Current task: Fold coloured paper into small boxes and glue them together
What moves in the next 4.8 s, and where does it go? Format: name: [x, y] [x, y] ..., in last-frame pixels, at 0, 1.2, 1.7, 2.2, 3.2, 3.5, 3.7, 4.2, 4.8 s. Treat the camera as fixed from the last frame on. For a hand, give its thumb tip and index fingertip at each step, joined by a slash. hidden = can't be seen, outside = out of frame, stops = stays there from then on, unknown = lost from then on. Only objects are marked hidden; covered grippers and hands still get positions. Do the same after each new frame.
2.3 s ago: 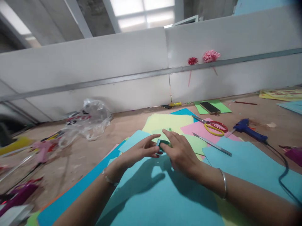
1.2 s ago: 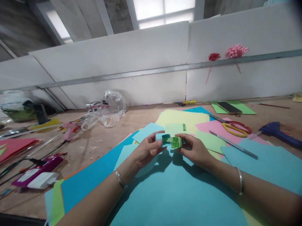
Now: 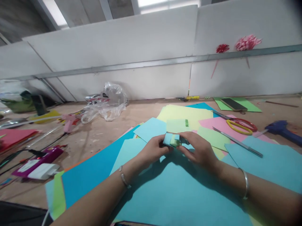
small light blue paper box: [169, 139] [174, 140] [178, 143] [176, 143] [176, 142] [178, 145] [177, 144] [177, 147] [178, 147]
left hand: [176, 149]/[175, 145] [175, 148]/[177, 134] [172, 149]/[180, 135] [171, 149]/[179, 133] [170, 150]/[173, 132] [172, 152]/[175, 132] [173, 150]/[177, 139] [173, 148]/[177, 142] [165, 142]/[171, 138]
right hand: [181, 144]/[176, 136] [180, 146]/[175, 130] [181, 148]/[176, 133] [180, 148]/[176, 133] [192, 148]/[180, 129] [193, 148]/[180, 132] [185, 150]/[175, 135] [183, 144]/[177, 144] [188, 151]/[172, 142]

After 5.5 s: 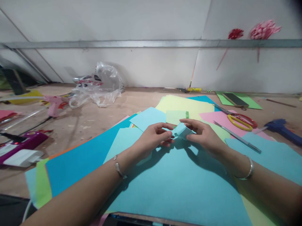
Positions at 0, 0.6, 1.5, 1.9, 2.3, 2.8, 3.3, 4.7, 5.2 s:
small light blue paper box: [182, 132] [181, 132] [182, 134] [180, 137] [179, 137] [179, 138] [181, 140] [184, 141] hidden
left hand: [175, 133]/[174, 132] [180, 133]/[169, 133] [173, 142]/[176, 142] [171, 145]/[173, 149] [168, 145]/[173, 150] [172, 143]/[171, 150] [175, 137]/[170, 147] [180, 144]/[185, 132] [176, 139]/[177, 121]
right hand: [187, 136]/[180, 122] [185, 140]/[177, 122] [188, 139]/[177, 124] [189, 142]/[171, 127] [188, 142]/[169, 129] [191, 142]/[172, 131] [189, 144]/[170, 135] [294, 84]/[263, 79] [291, 121]/[270, 120]

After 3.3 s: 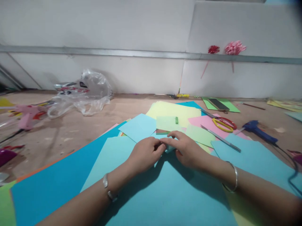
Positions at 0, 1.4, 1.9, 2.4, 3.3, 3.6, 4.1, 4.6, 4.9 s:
small light blue paper box: [170, 146] [172, 147] hidden hidden [177, 102] [168, 87] [155, 92] [158, 94] [161, 94]
left hand: [164, 144]/[160, 154] [169, 150]/[174, 138] [165, 145]/[165, 128] [164, 149]/[169, 135] [164, 153]/[165, 133] [172, 163]/[172, 146] [172, 149]/[169, 144] [171, 149]/[169, 145] [171, 150]/[169, 148]
right hand: [178, 149]/[159, 142] [253, 95]/[232, 90] [256, 123]/[242, 124] unknown

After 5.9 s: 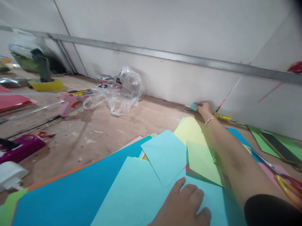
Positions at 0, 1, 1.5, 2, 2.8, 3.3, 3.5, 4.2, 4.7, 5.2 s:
light green paper square: [204, 163] [204, 163] [212, 204] outside outside outside outside outside outside [208, 225]
left hand: [208, 214]/[203, 206] outside/[208, 222] [212, 204]/[208, 195] outside/[217, 217] outside outside outside outside/[222, 223] outside outside/[194, 212]
right hand: [195, 105]/[197, 103] [208, 165]/[205, 152] outside outside outside outside outside outside [226, 207]/[226, 216] [211, 201]/[213, 208]

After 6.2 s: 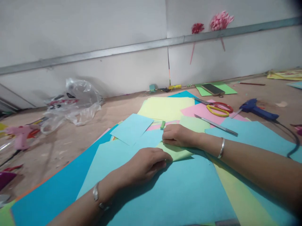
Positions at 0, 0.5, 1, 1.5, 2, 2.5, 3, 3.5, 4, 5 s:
light green paper square: [174, 152] [175, 151] [177, 150] [167, 151] [161, 153] [160, 156] [163, 140] [151, 128] [153, 134] [156, 132]
left hand: [166, 162]/[171, 164] [174, 166]/[183, 160] [183, 167]/[194, 160] [183, 174]/[182, 153] [176, 183]/[171, 164] [132, 183]/[124, 176] [149, 138]/[148, 130] [138, 132]/[137, 123] [138, 132]/[139, 120] [135, 134]/[139, 123]
right hand: [163, 140]/[170, 144] [163, 140]/[169, 143] [164, 140]/[168, 143] [164, 138]/[166, 141] [166, 138]/[163, 140] [168, 138]/[165, 142] [166, 123]/[166, 126] [161, 131]/[165, 129] [161, 132]/[159, 130] [166, 127]/[164, 125]

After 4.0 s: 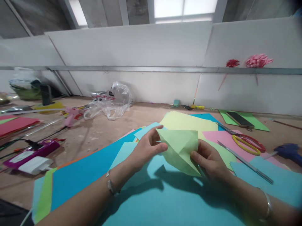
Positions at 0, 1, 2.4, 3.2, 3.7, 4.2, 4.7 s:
light green paper square: [181, 149] [180, 147] [178, 153] [177, 163] [176, 166] [176, 167] [179, 166]
left hand: [171, 144]/[168, 132] [165, 144]/[168, 134] [165, 147]/[167, 149] [164, 154]/[166, 158] [162, 159]/[164, 162] [162, 159]/[172, 161] [176, 153]/[171, 160]
right hand: [191, 151]/[186, 147] [192, 146]/[189, 143] [191, 144]/[190, 149] [187, 150]/[188, 156] [189, 154]/[190, 161] [189, 156]/[187, 162] [190, 157]/[188, 164]

